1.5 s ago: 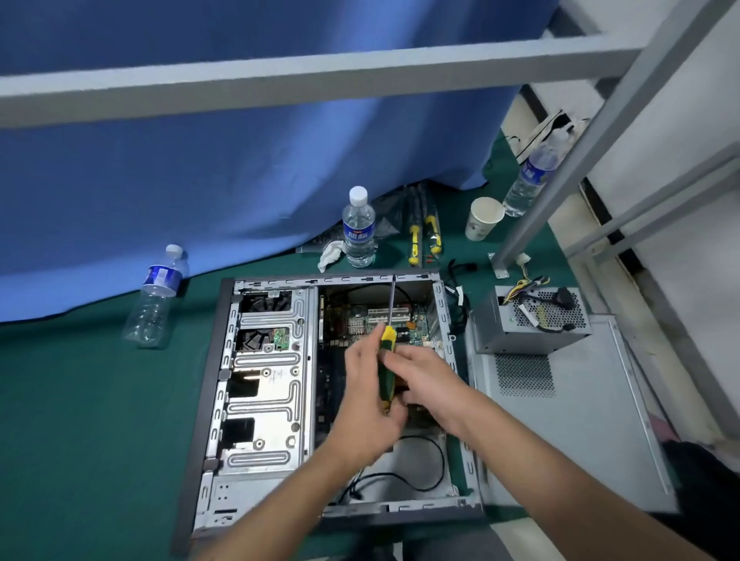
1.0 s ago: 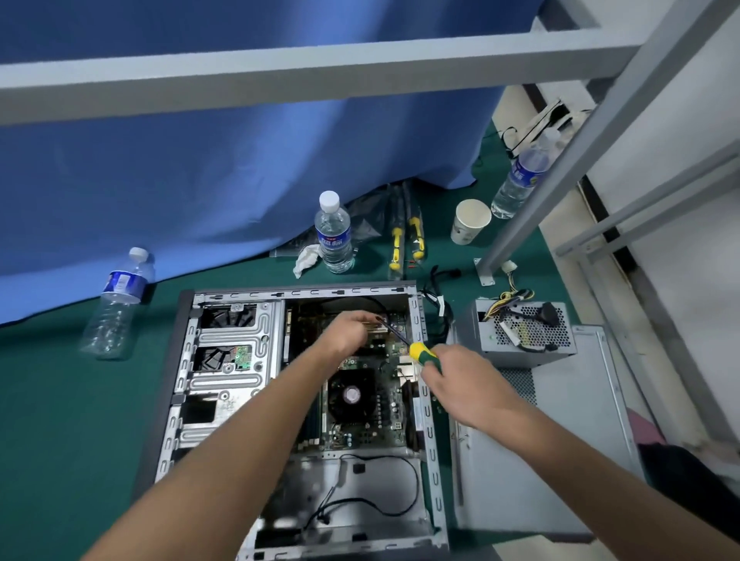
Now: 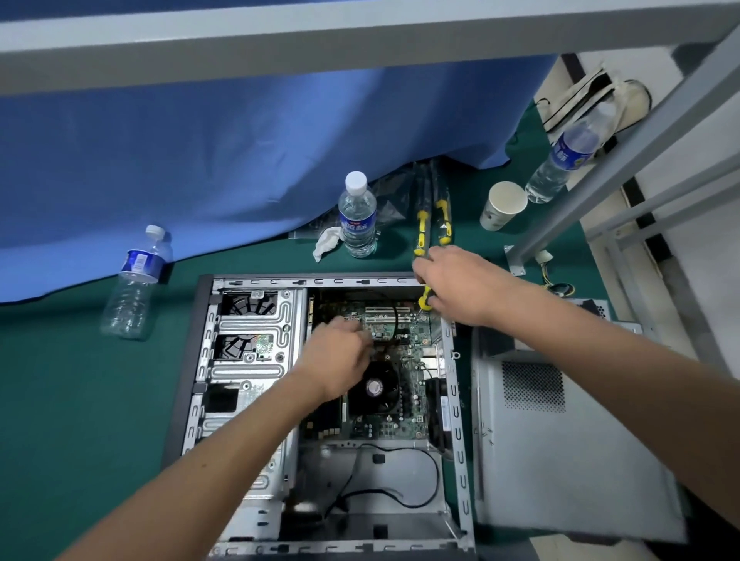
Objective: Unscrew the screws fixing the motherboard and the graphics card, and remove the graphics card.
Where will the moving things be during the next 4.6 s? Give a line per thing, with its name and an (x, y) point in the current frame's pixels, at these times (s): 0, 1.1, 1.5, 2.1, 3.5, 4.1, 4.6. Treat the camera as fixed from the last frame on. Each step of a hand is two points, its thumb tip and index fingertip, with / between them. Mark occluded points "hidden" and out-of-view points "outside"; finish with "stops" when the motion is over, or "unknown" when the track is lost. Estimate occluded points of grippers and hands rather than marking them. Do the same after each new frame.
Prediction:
left hand: (357, 347)/(360, 337) (301, 327)/(287, 294) stops
right hand: (430, 289)/(422, 276) (429, 293)/(419, 285) (430, 298)/(421, 289) (427, 295)/(422, 285) (423, 298)/(417, 284) (434, 292)/(397, 287) (420, 300)/(414, 278)

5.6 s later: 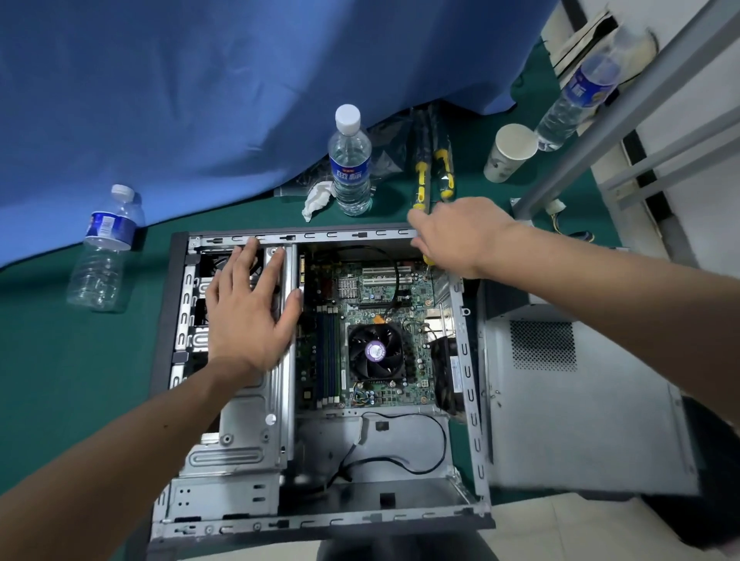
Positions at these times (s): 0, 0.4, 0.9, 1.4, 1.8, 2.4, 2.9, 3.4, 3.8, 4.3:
right hand: (420, 235)/(423, 222) (416, 235)/(420, 220) (431, 246)/(415, 232) (431, 259)/(419, 228) (437, 256)/(416, 228) (419, 238)/(425, 219) (433, 247)/(417, 233) (423, 253)/(422, 226) (428, 252)/(425, 230) (426, 241)/(428, 236)

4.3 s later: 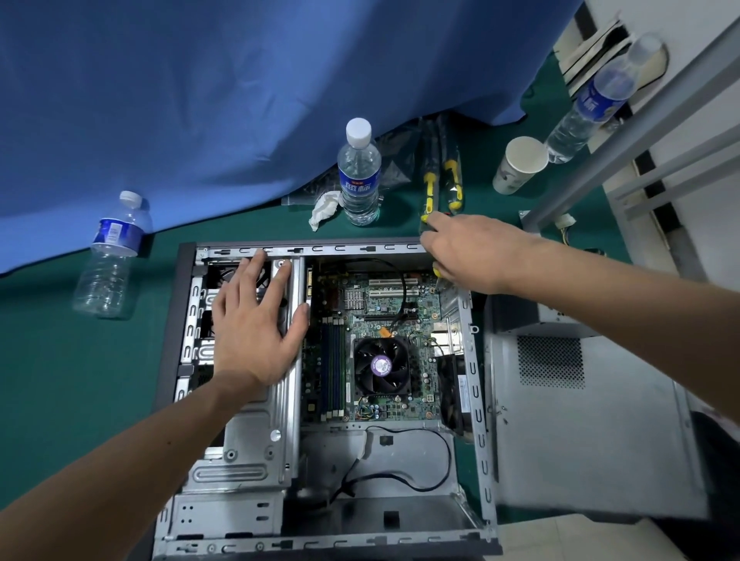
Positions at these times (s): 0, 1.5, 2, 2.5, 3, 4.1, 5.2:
green and yellow screwdriver: (437, 270) (467, 333) (419, 377) (529, 363) (483, 381) (448, 282) (434, 271)
left hand: (300, 304)/(283, 267) (358, 353)/(359, 368) (398, 381)/(404, 428) (317, 372)/(286, 324) (311, 380)/(284, 328) (299, 311)/(276, 277) (299, 310)/(277, 277)
right hand: (435, 258)/(437, 252) (491, 352)/(477, 359) (393, 409)/(400, 413) (502, 381)/(503, 402) (481, 402)/(478, 405) (435, 256)/(447, 260) (425, 267)/(442, 275)

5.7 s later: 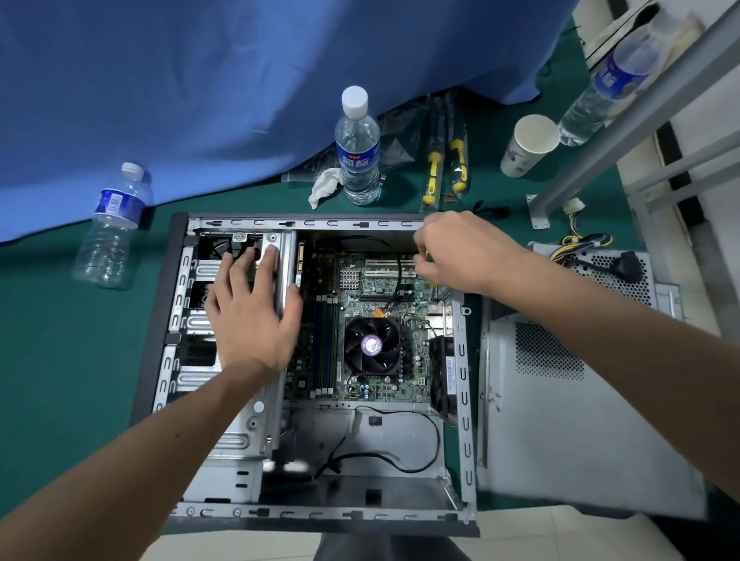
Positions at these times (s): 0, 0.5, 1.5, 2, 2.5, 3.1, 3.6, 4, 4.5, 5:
green and yellow screwdriver: (429, 257) (432, 257) hidden hidden (431, 282) (427, 272) stops
right hand: (416, 252)/(431, 259) (418, 252)/(433, 261) (415, 273)/(418, 253) (415, 280)/(423, 255) (397, 258)/(436, 240) (434, 266)/(410, 259) (413, 268)/(425, 246) (405, 266)/(417, 246) (414, 249)/(422, 239) (425, 268)/(415, 246)

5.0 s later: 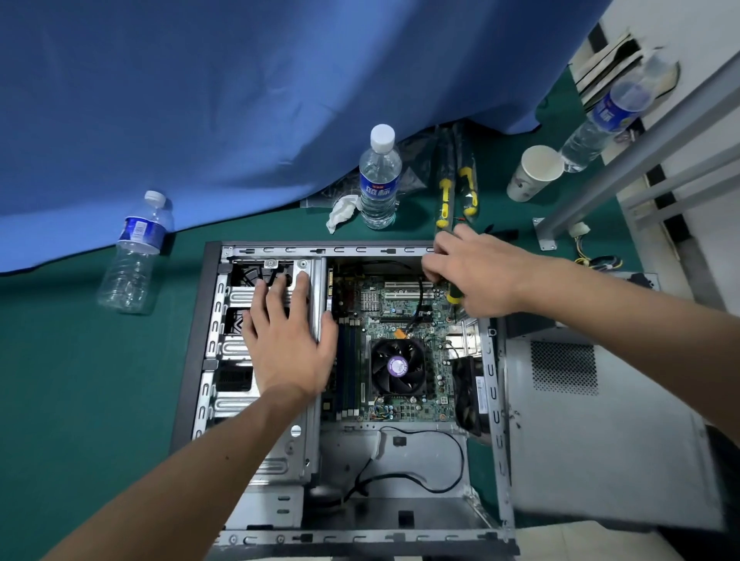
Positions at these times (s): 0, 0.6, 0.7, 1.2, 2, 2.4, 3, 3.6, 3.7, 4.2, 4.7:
green and yellow screwdriver: (454, 295) (452, 293) (454, 296) (454, 289) (460, 290) (483, 284) (501, 326) (497, 396) (491, 391) (475, 396) (513, 410)
left hand: (323, 312)/(298, 277) (322, 312)/(298, 277) (323, 311)/(298, 277) (323, 312)/(299, 277) (323, 313)/(298, 278) (323, 310)/(299, 277) (405, 338)/(397, 312) (429, 383)/(438, 421) (436, 386)/(447, 432) (425, 398)/(425, 425) (335, 380)/(320, 330)
right hand: (452, 292)/(440, 270) (449, 281)/(441, 270) (459, 290)/(437, 281) (439, 286)/(444, 267) (455, 275)/(457, 269) (497, 261)/(498, 267) (540, 304)/(534, 311) (476, 439)/(474, 423) (453, 430)/(459, 428) (462, 415)/(468, 432) (500, 429)/(499, 438)

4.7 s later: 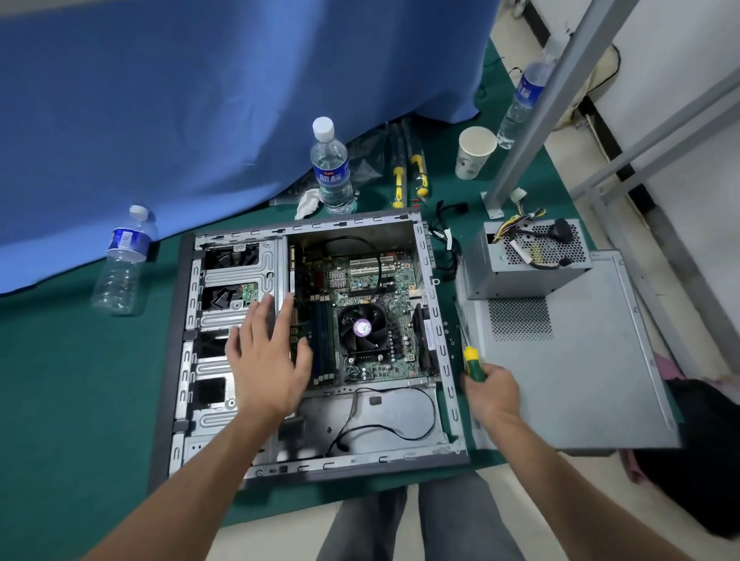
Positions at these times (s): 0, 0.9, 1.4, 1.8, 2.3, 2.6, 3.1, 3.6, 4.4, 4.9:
green and yellow screwdriver: (472, 357) (432, 282) (413, 340) (403, 339) (406, 340) (400, 346) hidden hidden hidden (411, 363)
left hand: (301, 337)/(286, 297) (297, 334)/(279, 296) (296, 335)/(278, 296) (295, 337)/(278, 297) (295, 337)/(278, 296) (296, 337)/(278, 296) (295, 338)/(277, 297) (298, 379)/(273, 329) stops
right hand: (463, 376)/(462, 383) (431, 302)/(438, 283) (396, 322)/(409, 332) (394, 331)/(406, 340) (392, 332)/(406, 341) (393, 350)/(398, 352) (395, 344)/(397, 353) (383, 358)/(391, 340) (391, 355)/(399, 327) (391, 343)/(394, 329)

